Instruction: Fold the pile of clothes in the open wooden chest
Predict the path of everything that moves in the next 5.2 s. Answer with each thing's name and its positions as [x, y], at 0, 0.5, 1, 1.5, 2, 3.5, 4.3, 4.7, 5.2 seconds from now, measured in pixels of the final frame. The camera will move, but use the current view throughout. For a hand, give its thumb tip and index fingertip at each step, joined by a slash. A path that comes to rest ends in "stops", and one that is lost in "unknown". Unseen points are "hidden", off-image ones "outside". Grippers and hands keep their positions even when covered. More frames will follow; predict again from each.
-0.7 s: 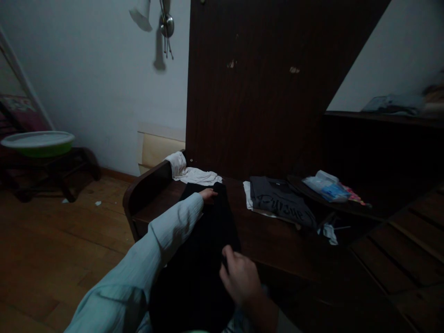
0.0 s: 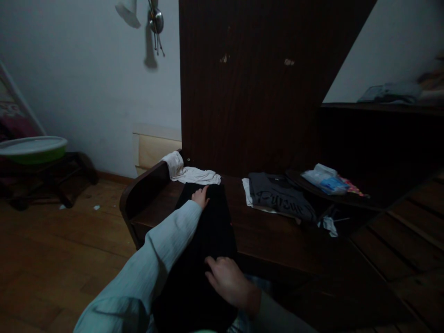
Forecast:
black T-shirt with pink lettering: [200, 252] [200, 253] [201, 256] [200, 249] [204, 244] [212, 221] stops
left hand: [208, 200]/[208, 188] [211, 210]/[212, 201] [209, 209]/[209, 201] [182, 207]/[175, 207] [192, 191]/[192, 192] [231, 237]/[225, 233] [235, 249]/[237, 247] [238, 239]/[239, 241] [230, 241]/[230, 239]
right hand: [208, 276]/[206, 269] [216, 229]/[215, 215] [216, 232]/[214, 219] [223, 204]/[228, 208] [226, 192]/[227, 189] [230, 212]/[225, 214] [253, 257]/[254, 261] [244, 240]/[244, 247] [231, 225]/[227, 216]

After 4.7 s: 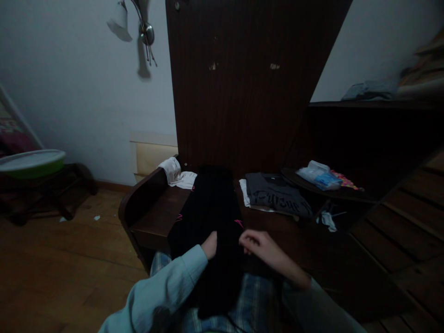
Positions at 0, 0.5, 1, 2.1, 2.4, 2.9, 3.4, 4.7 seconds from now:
left hand: [236, 240]/[238, 242] [228, 241]/[228, 240] [220, 236]/[221, 232] [195, 241]/[193, 241] [202, 240]/[201, 242] [205, 244]/[204, 243] [215, 249]/[212, 245] [205, 242]/[202, 249]
right hand: [241, 239]/[241, 247] [229, 226]/[225, 217] [243, 252]/[244, 249] [212, 230]/[211, 232] [209, 229]/[208, 233] [212, 228]/[213, 228] [216, 225]/[215, 223] [208, 222]/[210, 225]

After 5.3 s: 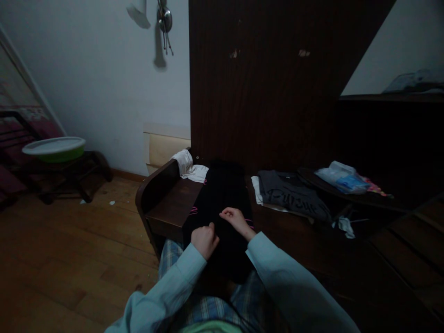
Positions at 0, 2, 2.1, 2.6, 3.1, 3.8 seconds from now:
black T-shirt with pink lettering: [221, 213] [228, 202] [228, 203] [228, 201] [223, 201] [220, 201]
right hand: [220, 215]/[221, 218] [251, 220]/[251, 222] [248, 220]/[250, 223] [247, 224]/[242, 214] [228, 182]/[232, 188] [229, 181]/[228, 179]

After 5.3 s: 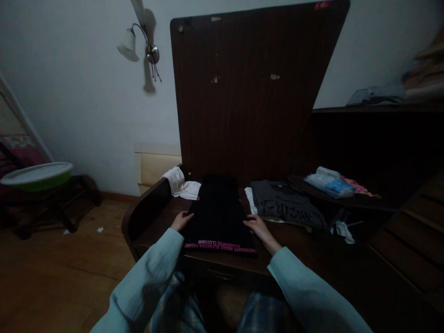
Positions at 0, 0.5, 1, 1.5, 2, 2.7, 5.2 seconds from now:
black T-shirt with pink lettering: [219, 216] [220, 216] [223, 221] [224, 221] [223, 223] [223, 224] [237, 245]
left hand: [195, 211]/[191, 213] [193, 231]/[192, 217] [198, 239]/[203, 238] [195, 244]/[201, 240] [198, 261]/[196, 244] [189, 259]/[201, 251] [206, 223]/[212, 221]
right hand: [243, 219]/[247, 216] [251, 240]/[247, 234] [257, 248]/[255, 245] [260, 250]/[259, 251] [263, 258]/[256, 247] [263, 272]/[255, 260] unknown

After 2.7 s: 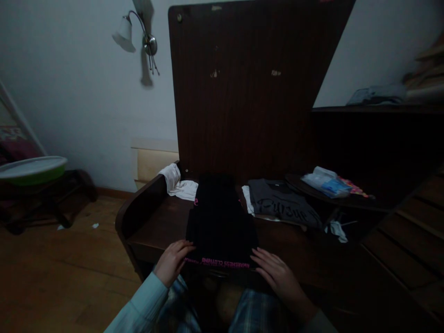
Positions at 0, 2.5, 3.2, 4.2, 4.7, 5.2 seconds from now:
black T-shirt with pink lettering: [219, 222] [232, 244] [226, 243] [218, 233] [215, 226] [213, 228]
left hand: [184, 257]/[196, 249] [202, 221]/[208, 219] [199, 266]/[204, 265] [197, 205]/[192, 209] unknown

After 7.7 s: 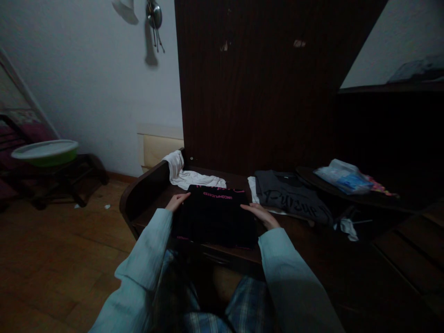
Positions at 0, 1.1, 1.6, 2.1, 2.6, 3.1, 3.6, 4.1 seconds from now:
left hand: [191, 195]/[190, 200] [185, 211]/[183, 196] [184, 216]/[190, 207] [185, 217]/[189, 209] [182, 210]/[186, 206] [183, 219]/[186, 209] [211, 248]/[210, 220] [193, 255]/[205, 226]
right hand: [241, 207]/[244, 210] [247, 223]/[241, 209] [247, 234]/[237, 216] [249, 234]/[239, 217] [251, 233]/[242, 218] [249, 234]/[251, 222] [226, 241]/[224, 224] [236, 253]/[229, 242]

